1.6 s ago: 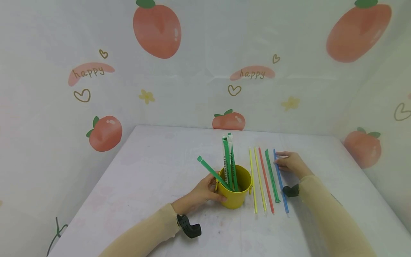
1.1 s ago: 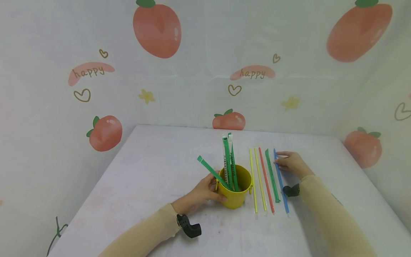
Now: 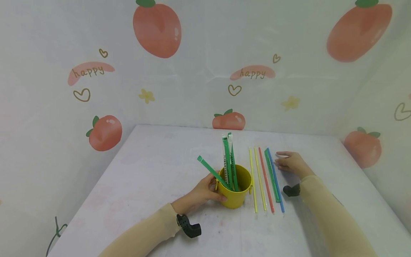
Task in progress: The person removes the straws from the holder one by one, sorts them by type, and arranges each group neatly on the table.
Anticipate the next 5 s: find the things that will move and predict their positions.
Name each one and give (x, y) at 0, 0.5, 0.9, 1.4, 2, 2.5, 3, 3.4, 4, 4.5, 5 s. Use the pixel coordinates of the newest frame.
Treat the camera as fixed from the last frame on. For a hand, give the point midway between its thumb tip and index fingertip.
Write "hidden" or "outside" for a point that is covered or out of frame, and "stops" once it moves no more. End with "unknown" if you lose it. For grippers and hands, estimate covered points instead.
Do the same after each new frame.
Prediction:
green wrapped straw: (217, 176) (217, 176) (217, 176) (217, 176) (217, 176) (217, 176) (217, 176) (217, 176) (218, 176) (225, 170) (245, 155)
right hand: (276, 158) (276, 156) (276, 149) (272, 132) (260, 130) (235, 149) (219, 164) (214, 169) (213, 173) (222, 167) (245, 147)

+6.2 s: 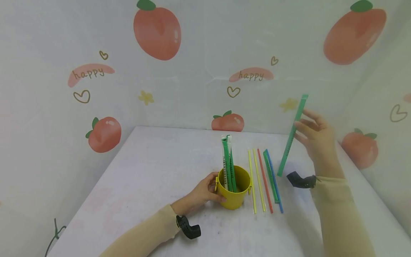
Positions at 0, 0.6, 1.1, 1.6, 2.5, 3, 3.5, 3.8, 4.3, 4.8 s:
green wrapped straw: (293, 135) (286, 151) (285, 163) (284, 173) (283, 177) stops
right hand: (298, 117) (288, 132) (286, 145) (282, 155) (277, 161) stops

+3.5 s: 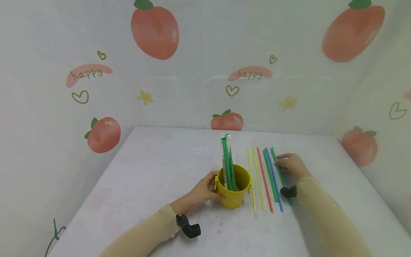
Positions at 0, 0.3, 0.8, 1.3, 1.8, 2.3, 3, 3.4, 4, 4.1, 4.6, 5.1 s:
green wrapped straw: (281, 176) (281, 177) (281, 177) (281, 177) (281, 177) (275, 157) stops
right hand: (276, 161) (276, 161) (277, 162) (277, 161) (277, 161) (277, 149) (267, 129) (255, 130) (234, 142) (233, 143) (229, 151) (228, 155)

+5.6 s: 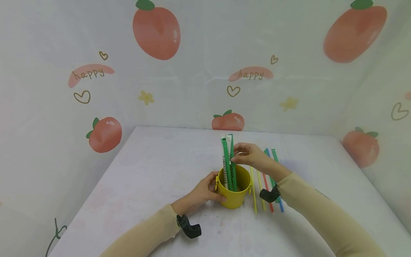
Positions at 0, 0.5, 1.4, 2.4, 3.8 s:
green wrapped straw: (233, 166) (238, 160) (251, 141) (280, 129) (290, 156)
right hand: (230, 157) (236, 150) (253, 128) (285, 113) (290, 139)

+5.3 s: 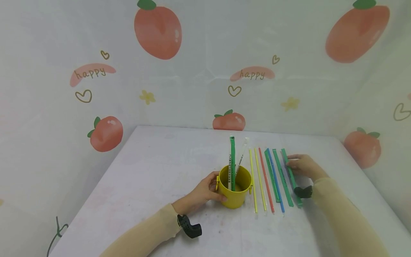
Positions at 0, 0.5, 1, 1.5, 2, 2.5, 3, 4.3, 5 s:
right hand: (287, 163) (287, 165) (288, 165) (287, 165) (288, 165) (288, 165) (288, 157) (255, 133) (241, 152)

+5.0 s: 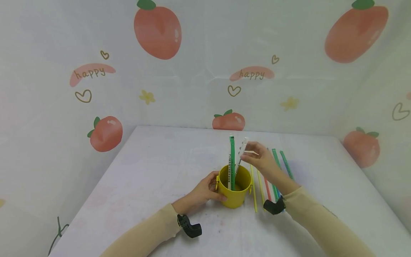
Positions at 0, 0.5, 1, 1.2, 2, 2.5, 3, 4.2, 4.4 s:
white wrapped straw: (239, 164) (238, 164) (239, 163) (240, 161) (250, 144) (262, 133) (279, 127) (296, 150) (297, 152)
right hand: (241, 152) (239, 155) (240, 156) (242, 154) (256, 131) (272, 115) (288, 109) (301, 129) (300, 132)

